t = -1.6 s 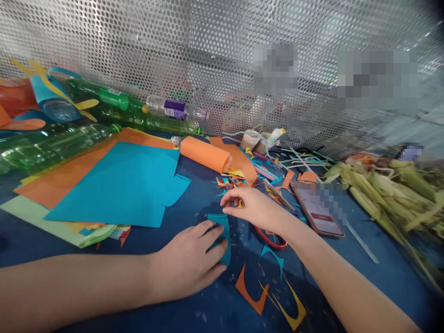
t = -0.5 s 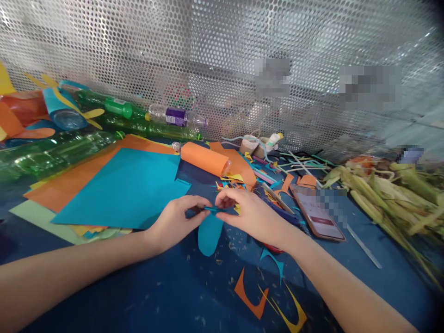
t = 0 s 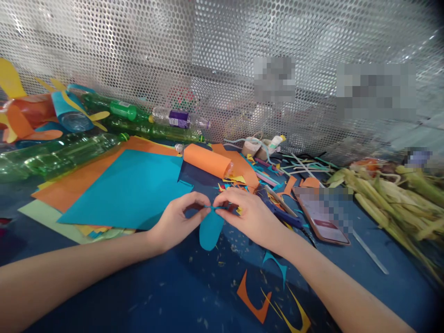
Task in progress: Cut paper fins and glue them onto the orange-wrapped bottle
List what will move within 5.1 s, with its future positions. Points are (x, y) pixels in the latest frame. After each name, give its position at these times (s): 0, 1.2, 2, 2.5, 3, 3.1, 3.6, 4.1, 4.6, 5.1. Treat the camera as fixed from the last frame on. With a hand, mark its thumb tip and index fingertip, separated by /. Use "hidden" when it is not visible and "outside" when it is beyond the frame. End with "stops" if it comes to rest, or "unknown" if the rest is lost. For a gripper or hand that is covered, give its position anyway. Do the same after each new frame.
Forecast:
right hand: (219, 210)/(215, 210) (224, 203)/(219, 209) (226, 210)/(220, 211) (222, 211)/(217, 209) (222, 209)/(217, 208) (222, 209)/(217, 208) (221, 210)/(217, 209) (221, 203)/(215, 209) (224, 208)/(216, 210) (233, 202)/(217, 198)

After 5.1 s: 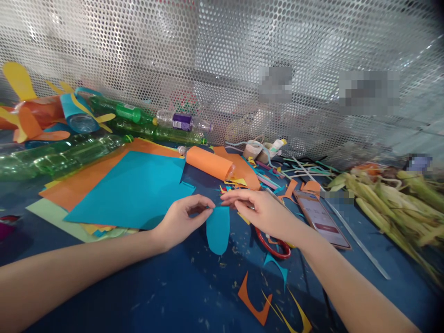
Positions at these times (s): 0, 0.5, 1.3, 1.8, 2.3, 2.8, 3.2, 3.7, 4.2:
blue paper fin: (218, 230) (218, 223) (232, 204) (218, 230) (223, 237) (225, 246) (223, 258) (217, 256) (222, 243)
left hand: (211, 210)/(214, 209) (210, 207)/(211, 204) (219, 244)/(219, 240) (205, 247)/(206, 253) (196, 208)/(206, 219) (199, 203)/(208, 211) (200, 202)/(209, 208) (202, 176)/(218, 151) (205, 184)/(214, 154)
right hand: (235, 203)/(219, 199) (229, 207)/(219, 206) (229, 201)/(229, 203) (219, 229)/(216, 225) (220, 235)/(210, 233) (219, 239)/(207, 233) (210, 250)/(202, 245) (211, 249)/(201, 245) (221, 220)/(220, 216)

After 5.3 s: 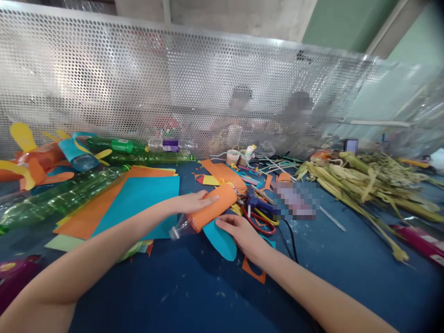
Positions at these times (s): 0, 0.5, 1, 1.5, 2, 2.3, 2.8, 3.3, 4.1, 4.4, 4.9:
orange-wrapped plastic bottle: (210, 208) (208, 206) (204, 190) (202, 192) stops
dark blue hot glue gun: (259, 202) (259, 202) (253, 199) (256, 198) (244, 201) (237, 215) (232, 217) (228, 221) (231, 217) (230, 219) (227, 220)
left hand: (217, 198)/(210, 197) (212, 199)/(213, 202) (199, 181)/(209, 193) (198, 187)/(206, 192) (192, 179)/(207, 191) stops
right hand: (217, 220)/(214, 222) (214, 225)/(213, 229) (261, 206)/(254, 193) (259, 203)/(259, 196) (235, 204)/(233, 211) (226, 221)/(224, 227) (222, 225)/(227, 237) (219, 231)/(229, 249) (221, 223)/(234, 243) (219, 226)/(231, 246) (218, 228)/(231, 250)

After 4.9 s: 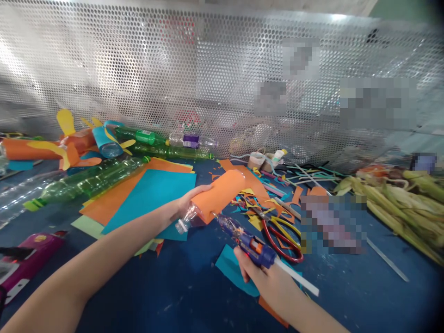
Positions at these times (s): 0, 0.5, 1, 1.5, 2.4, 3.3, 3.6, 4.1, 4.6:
orange-wrapped plastic bottle: (216, 197) (217, 197) (216, 198) (216, 198) (217, 196) (220, 207) (225, 213) (226, 216) (226, 217)
dark blue hot glue gun: (250, 245) (257, 240) (246, 251) (258, 239) (268, 220) (276, 227) stops
left hand: (210, 185)/(223, 198) (212, 186)/(224, 198) (211, 186)/(223, 200) (212, 186)/(223, 198) (212, 186)/(222, 198) (216, 194)/(223, 208) (221, 201)/(226, 215) (226, 206)/(230, 218) (226, 207)/(230, 217)
right hand: (236, 249)/(250, 279) (241, 243)/(255, 273) (233, 254)/(239, 267) (241, 242)/(253, 268) (277, 225)/(271, 213) (232, 248)/(227, 243) (230, 244)/(229, 243) (228, 238)/(227, 239) (227, 236)/(227, 241)

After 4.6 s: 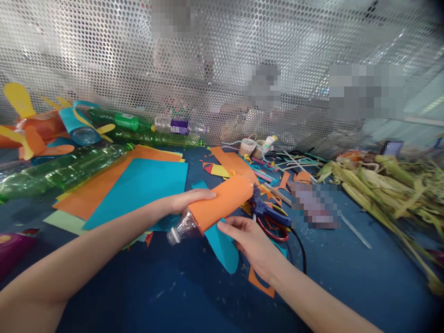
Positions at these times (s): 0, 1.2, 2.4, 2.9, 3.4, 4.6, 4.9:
blue paper fin: (222, 247) (228, 247) (238, 224) (239, 192) (239, 164) (216, 169) (199, 164)
orange-wrapped plastic bottle: (218, 203) (218, 203) (216, 193) (218, 199) (220, 207) (214, 214) (201, 193)
left hand: (217, 194)/(222, 204) (218, 195)/(221, 205) (214, 184)/(221, 188) unknown
right hand: (219, 223)/(219, 227) (221, 220)/(219, 226) (250, 199)/(231, 209) (236, 216)/(234, 202) (274, 193)/(269, 193) (272, 198)/(270, 181) (267, 213)/(263, 198)

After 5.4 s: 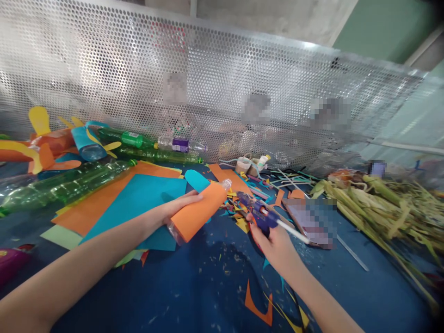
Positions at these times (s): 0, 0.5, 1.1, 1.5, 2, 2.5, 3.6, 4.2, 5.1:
blue paper fin: (197, 180) (196, 181) (197, 183) (198, 183) hidden hidden (192, 177) (180, 172) (178, 171)
orange-wrapped plastic bottle: (198, 211) (197, 211) (196, 211) (196, 210) hidden hidden (191, 201) (185, 192) (184, 191)
dark blue hot glue gun: (259, 214) (255, 223) (251, 228) (246, 232) (251, 226) (249, 230) (255, 215) (258, 209) (259, 215)
blue paper fin: (209, 219) (209, 219) (209, 219) (209, 219) (209, 219) (209, 219) (209, 219) (209, 219) (199, 212)
left hand: (205, 196)/(206, 194) (203, 192)/(211, 203) stops
right hand: (251, 224)/(248, 217) (241, 224)/(242, 232) (235, 233)/(238, 244) (234, 238)/(235, 250) (237, 231)/(241, 246) (236, 234)/(242, 255) (261, 224)/(256, 210) (268, 221)/(260, 207) (199, 203)/(195, 199)

